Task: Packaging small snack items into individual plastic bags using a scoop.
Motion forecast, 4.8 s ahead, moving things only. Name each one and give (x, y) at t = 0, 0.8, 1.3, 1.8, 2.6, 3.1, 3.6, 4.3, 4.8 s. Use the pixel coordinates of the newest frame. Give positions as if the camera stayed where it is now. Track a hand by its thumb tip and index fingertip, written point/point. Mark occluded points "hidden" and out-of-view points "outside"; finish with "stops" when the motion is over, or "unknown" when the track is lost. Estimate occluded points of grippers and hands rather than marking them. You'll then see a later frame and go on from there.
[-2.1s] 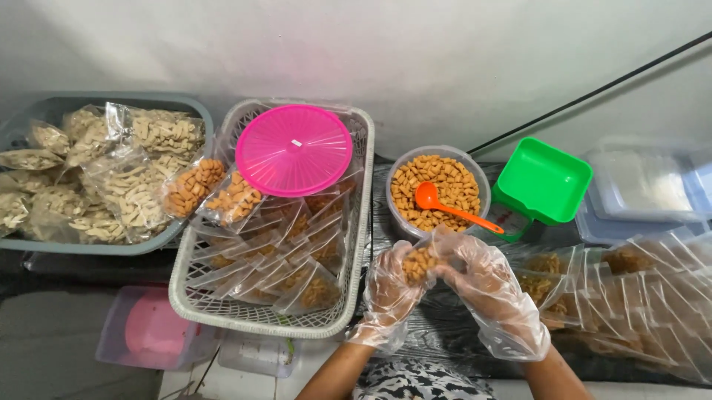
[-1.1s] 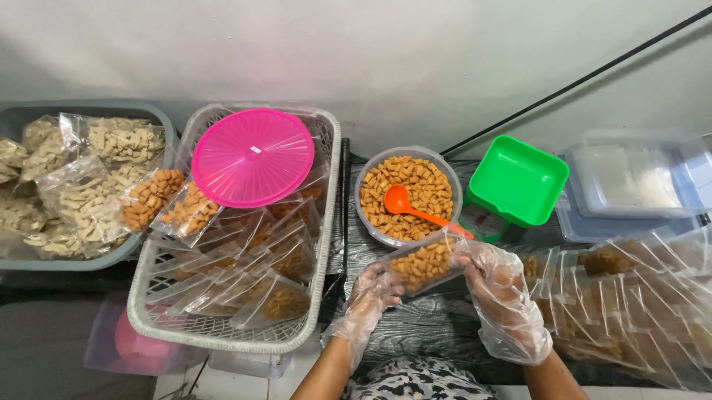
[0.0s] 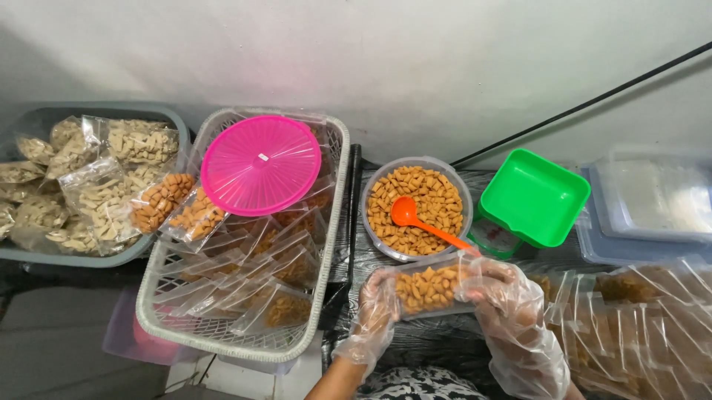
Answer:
clear plastic bag of orange snacks: (429, 288) (413, 294) (414, 302) (436, 304) (548, 191) (546, 191) (548, 191) (565, 199) (535, 276)
left hand: (399, 285)/(396, 277) (420, 309)/(414, 280) (416, 295)/(416, 292) (439, 313)/(435, 283) (554, 178)/(546, 150) (553, 181)/(546, 151) (558, 180)/(549, 156) (567, 179)/(563, 178) (526, 251)/(520, 253)
right hand: (490, 283)/(492, 267) (434, 317)/(433, 289) (453, 314)/(443, 305) (461, 307)/(464, 305) (590, 175)/(590, 169) (578, 187)/(586, 173) (586, 184)/(591, 179) (612, 195)/(614, 194) (568, 273)/(562, 271)

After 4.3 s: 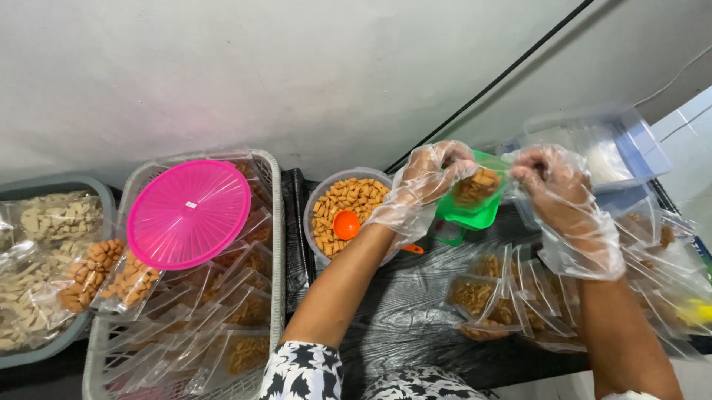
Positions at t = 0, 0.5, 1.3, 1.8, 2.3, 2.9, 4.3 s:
clear plastic bag of orange snacks: (477, 183) (457, 265) (420, 306) (415, 310) (409, 317) (413, 313) (446, 311)
left hand: (471, 166)/(470, 165) (441, 243)/(441, 245) (406, 294)/(407, 296) (404, 298)/(402, 304) (406, 306)/(408, 308) (413, 309)/(409, 310) (442, 335)/(435, 279)
right hand: (515, 171)/(517, 169) (485, 253)/(483, 252) (448, 295)/(447, 299) (443, 295)/(441, 299) (435, 304)/(432, 307) (428, 310)/(428, 308) (491, 253)/(493, 245)

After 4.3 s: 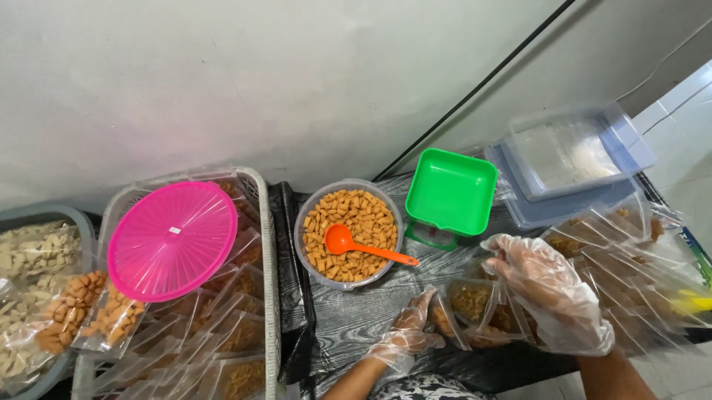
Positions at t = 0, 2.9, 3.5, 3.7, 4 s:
clear plastic snack bag: hidden (559, 153) (489, 205) (399, 263) (379, 276)
left hand: (443, 344)/(433, 286) (409, 332)/(407, 302) (435, 308)/(429, 276) (408, 298)/(407, 286) (380, 301)/(382, 295)
right hand: (487, 260)/(489, 250) (571, 160)/(581, 152) (566, 224)/(555, 206) (475, 269)/(461, 252) (447, 282)/(438, 270)

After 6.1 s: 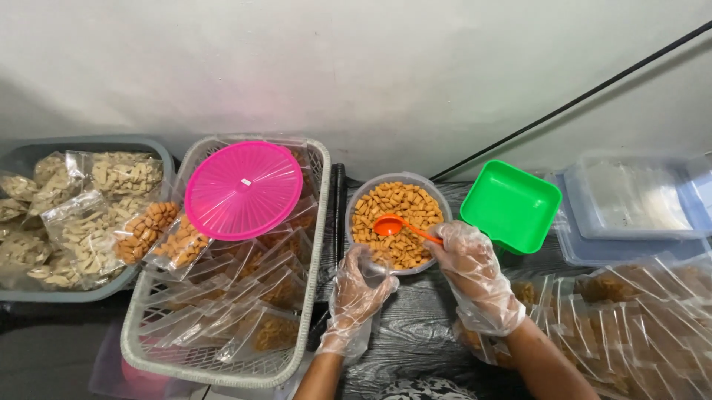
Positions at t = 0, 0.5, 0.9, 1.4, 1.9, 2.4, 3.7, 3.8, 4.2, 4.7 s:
orange plastic scoop: (406, 228) (419, 199) (440, 230) (430, 239) (431, 237) (431, 239) (396, 273) (396, 276) (422, 221) (422, 246)
right hand: (422, 241)/(434, 234) (412, 222)/(406, 211) (436, 259)/(428, 245) (432, 254)/(429, 250) (432, 241)/(435, 241) (433, 244)/(434, 244) (414, 300)/(401, 268) (419, 297)/(398, 280) (422, 237)/(417, 234) (428, 259)/(425, 259)

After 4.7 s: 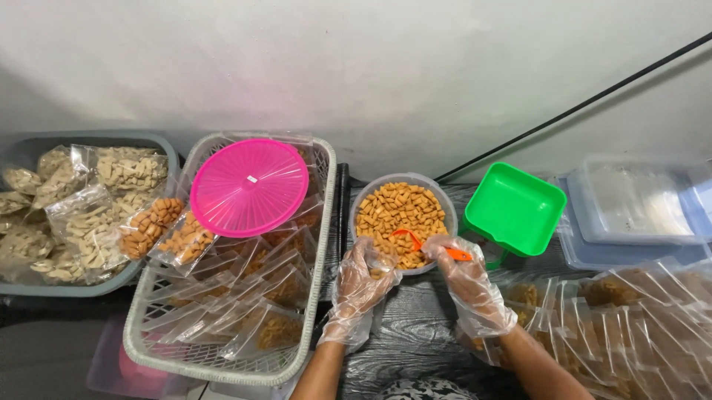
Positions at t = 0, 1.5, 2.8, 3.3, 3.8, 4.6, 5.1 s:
orange plastic scoop: (427, 247) (421, 251) (408, 260) (433, 247) (413, 256) (407, 257) (397, 280)
right hand: (433, 260)/(431, 260) (424, 259)/(419, 260) (421, 284)/(405, 271) (440, 267)/(432, 258) (448, 266)/(429, 263) (427, 289)/(413, 273) (403, 307)/(395, 294)

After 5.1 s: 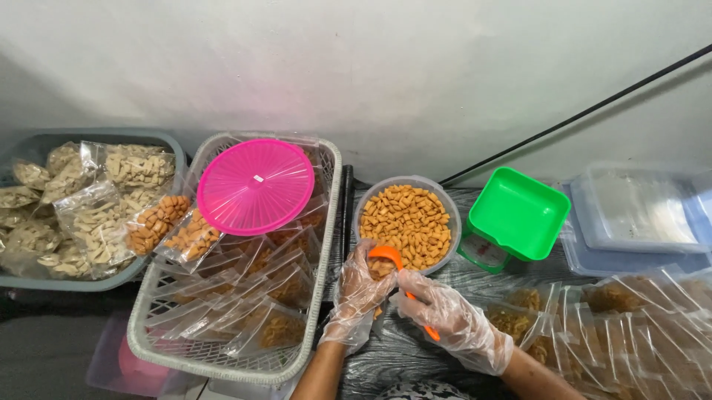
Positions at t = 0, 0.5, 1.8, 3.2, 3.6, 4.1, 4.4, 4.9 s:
clear plastic snack bag: (380, 277) (383, 273) (383, 273) (380, 272) (395, 255) (389, 258) (389, 269) (400, 290)
orange plastic scoop: (400, 281) (420, 233) (433, 250) (400, 267) (445, 236) (436, 239) (432, 241) (422, 250)
left hand: (398, 273)/(374, 241) (401, 275)/(376, 243) (402, 275)/(376, 242) (398, 264)/(369, 232) (422, 254)/(388, 218) (417, 258)/(386, 228) (413, 281)/(387, 240) (419, 297)/(402, 265)
right hand: (406, 307)/(398, 294) (426, 250)/(415, 243) (442, 251)/(441, 248) (410, 296)/(397, 279) (464, 271)/(448, 255) (446, 229)/(443, 230) (451, 242)/(464, 225) (436, 287)/(439, 260)

